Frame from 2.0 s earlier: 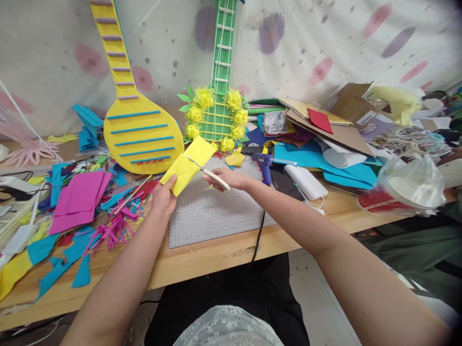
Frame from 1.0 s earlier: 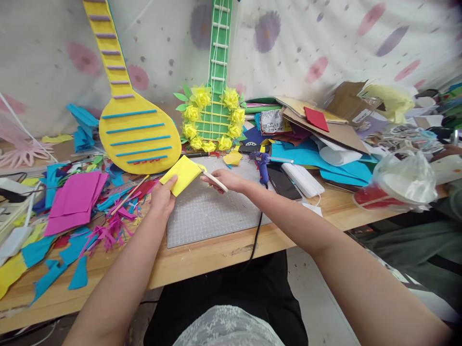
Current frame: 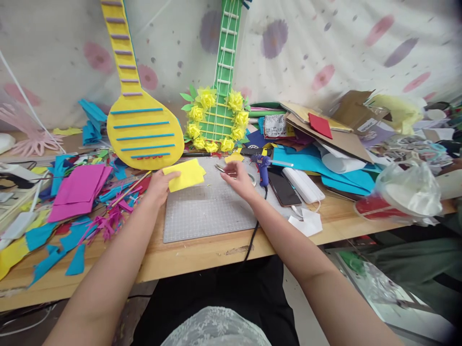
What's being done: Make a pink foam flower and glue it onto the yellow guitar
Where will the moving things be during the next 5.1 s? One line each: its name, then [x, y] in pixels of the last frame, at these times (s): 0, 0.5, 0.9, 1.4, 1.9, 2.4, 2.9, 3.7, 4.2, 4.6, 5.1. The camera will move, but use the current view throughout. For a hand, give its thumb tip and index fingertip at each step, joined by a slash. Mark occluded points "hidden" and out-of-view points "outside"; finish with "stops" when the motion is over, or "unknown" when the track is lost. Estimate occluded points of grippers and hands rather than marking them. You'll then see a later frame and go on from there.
folded yellow sheet stack: [184, 175] [209, 172] [222, 166] [203, 167] [196, 170] [198, 169] [196, 172] [203, 156] [220, 145] [214, 151] [220, 153]
folded yellow offcut: [193, 173] [193, 173] [200, 169] [169, 180] [115, 187] stops
left hand: [182, 173]/[180, 167] [190, 167]/[189, 162] [193, 178]/[198, 172] [163, 175]/[168, 170] [126, 170]/[115, 160] [198, 169]/[192, 162] [195, 173]/[193, 165] [156, 181]/[162, 174] [222, 194]/[218, 178] [193, 185]/[187, 182] [208, 169]/[208, 162]
right hand: [223, 174]/[226, 166] [218, 173]/[226, 166] [231, 169]/[238, 162] [211, 167]/[218, 160] [206, 170]/[209, 159] [204, 168]/[211, 162] [208, 165]/[208, 163] [217, 161]/[220, 160] [233, 155]/[236, 154] [228, 158]/[232, 158] [231, 160]/[235, 161]

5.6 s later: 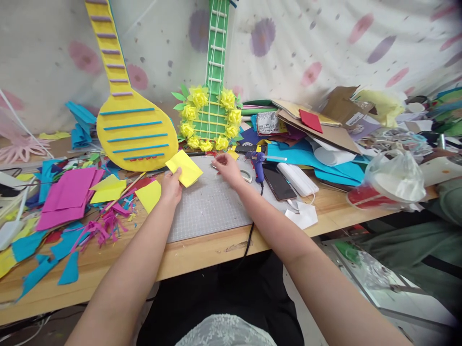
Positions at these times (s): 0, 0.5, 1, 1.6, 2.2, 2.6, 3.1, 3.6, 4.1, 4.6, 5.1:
white-handled scissors: [241, 174] [241, 174] [241, 174] [241, 174] [241, 174] [241, 174] [229, 170] [227, 177] [224, 184] stops
blue hot glue gun: [258, 161] [258, 161] [258, 161] [263, 155] [246, 155] stops
left hand: [182, 167]/[182, 163] [186, 171]/[188, 168] [183, 169]/[183, 166] [183, 169]/[182, 166] [181, 168]/[180, 164] [179, 168]/[179, 163] [183, 169]/[184, 161] [175, 169]/[180, 162] stops
right hand: [213, 161]/[216, 160] [230, 158]/[229, 158] [245, 172]/[251, 178] [256, 160]/[257, 160] [245, 162]/[249, 162] [244, 170]/[250, 168] [232, 175]/[232, 172] [229, 169]/[220, 186] [228, 171]/[218, 197] stops

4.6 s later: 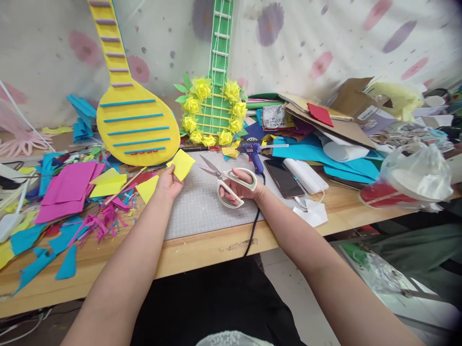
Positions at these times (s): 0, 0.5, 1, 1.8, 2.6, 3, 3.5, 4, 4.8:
folded yellow sheet stack: [181, 164] [182, 164] [182, 164] [181, 164] [186, 161] [189, 160] [189, 161] [189, 160] [195, 162]
left hand: [173, 165]/[177, 158] [174, 165]/[177, 158] [173, 165]/[176, 158] [173, 165]/[176, 158] [176, 161]/[179, 153] [185, 162]/[186, 153] [190, 165]/[189, 155] [190, 165]/[188, 155] [196, 167]/[194, 155]
right hand: [231, 166]/[221, 195] [229, 166]/[221, 193] [230, 166]/[220, 194] [230, 165]/[216, 192] [231, 161]/[213, 191] [230, 162]/[216, 189] [233, 160]/[222, 185] stops

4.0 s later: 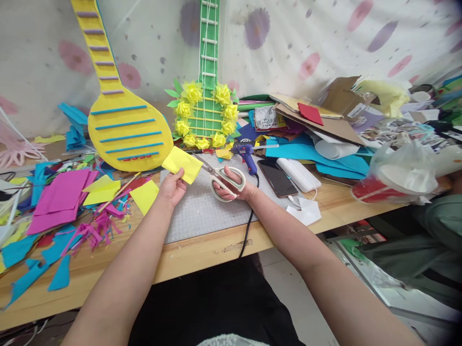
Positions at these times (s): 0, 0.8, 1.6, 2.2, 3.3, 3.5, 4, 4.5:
white-handled scissors: [217, 176] [216, 175] [216, 175] [215, 175] [223, 166] [229, 157] [217, 157] [222, 158]
folded yellow sheet stack: [182, 164] [188, 166] [189, 168] [191, 168] [199, 171] [197, 179] [201, 191] [191, 163]
left hand: [183, 169]/[182, 159] [189, 171]/[187, 159] [190, 172]/[189, 162] [192, 172]/[192, 162] [199, 176]/[201, 168] [198, 181]/[202, 174] [198, 186]/[204, 179] [186, 163]/[190, 159]
right hand: [224, 162]/[218, 188] [224, 161]/[215, 188] [223, 162]/[215, 186] [221, 163]/[215, 186] [226, 159]/[219, 176] [216, 166]/[221, 171] [208, 176]/[214, 169] [202, 158]/[213, 161]

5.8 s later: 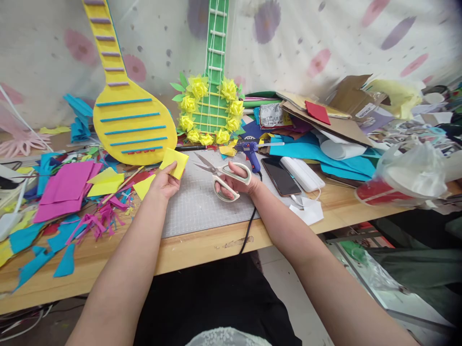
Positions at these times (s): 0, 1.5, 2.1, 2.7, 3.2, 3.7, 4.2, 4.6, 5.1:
white-handled scissors: [220, 174] [218, 173] [217, 173] [217, 172] [214, 170] [212, 171] [214, 168] [215, 168] [219, 162]
folded yellow sheet stack: [174, 162] [180, 161] [181, 162] [181, 162] [188, 163] [186, 163] [190, 164] [194, 166] [194, 167]
left hand: [175, 163]/[174, 158] [183, 164]/[180, 157] [186, 164]/[183, 157] [185, 164]/[181, 157] [193, 166]/[190, 159] [191, 166]/[189, 159] [195, 166]/[192, 160] [199, 169]/[197, 163] [199, 170]/[197, 164]
right hand: [226, 158]/[218, 191] [227, 158]/[212, 189] [226, 158]/[216, 185] [223, 159]/[219, 184] [224, 158]/[213, 183] [221, 159]/[214, 183] [221, 156]/[213, 180] [221, 155]/[212, 179] [222, 153]/[215, 173]

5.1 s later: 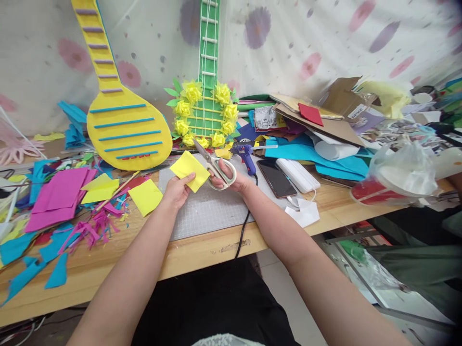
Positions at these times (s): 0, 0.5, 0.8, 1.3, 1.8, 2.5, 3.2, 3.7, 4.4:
white-handled scissors: [214, 165] [223, 164] [219, 167] [223, 168] [223, 168] [223, 168] [223, 168] [223, 168] [218, 166]
folded yellow sheet stack: [190, 171] [187, 167] [186, 163] [200, 176] [200, 179] [177, 179] [183, 173] stops
left hand: [195, 174]/[192, 168] [192, 173]/[191, 165] [184, 169]/[184, 164] [193, 173]/[199, 176] [186, 177]/[189, 182] [174, 180]/[181, 178] [174, 170]/[178, 162] [159, 197]/[157, 192] [154, 197]/[161, 192]
right hand: [217, 157]/[211, 177] [222, 169]/[227, 170] [222, 174]/[226, 170] [207, 169]/[201, 165] [204, 179]/[206, 173] [188, 146]/[191, 138] [193, 167]/[192, 156] [193, 164]/[189, 151] [215, 170]/[211, 165]

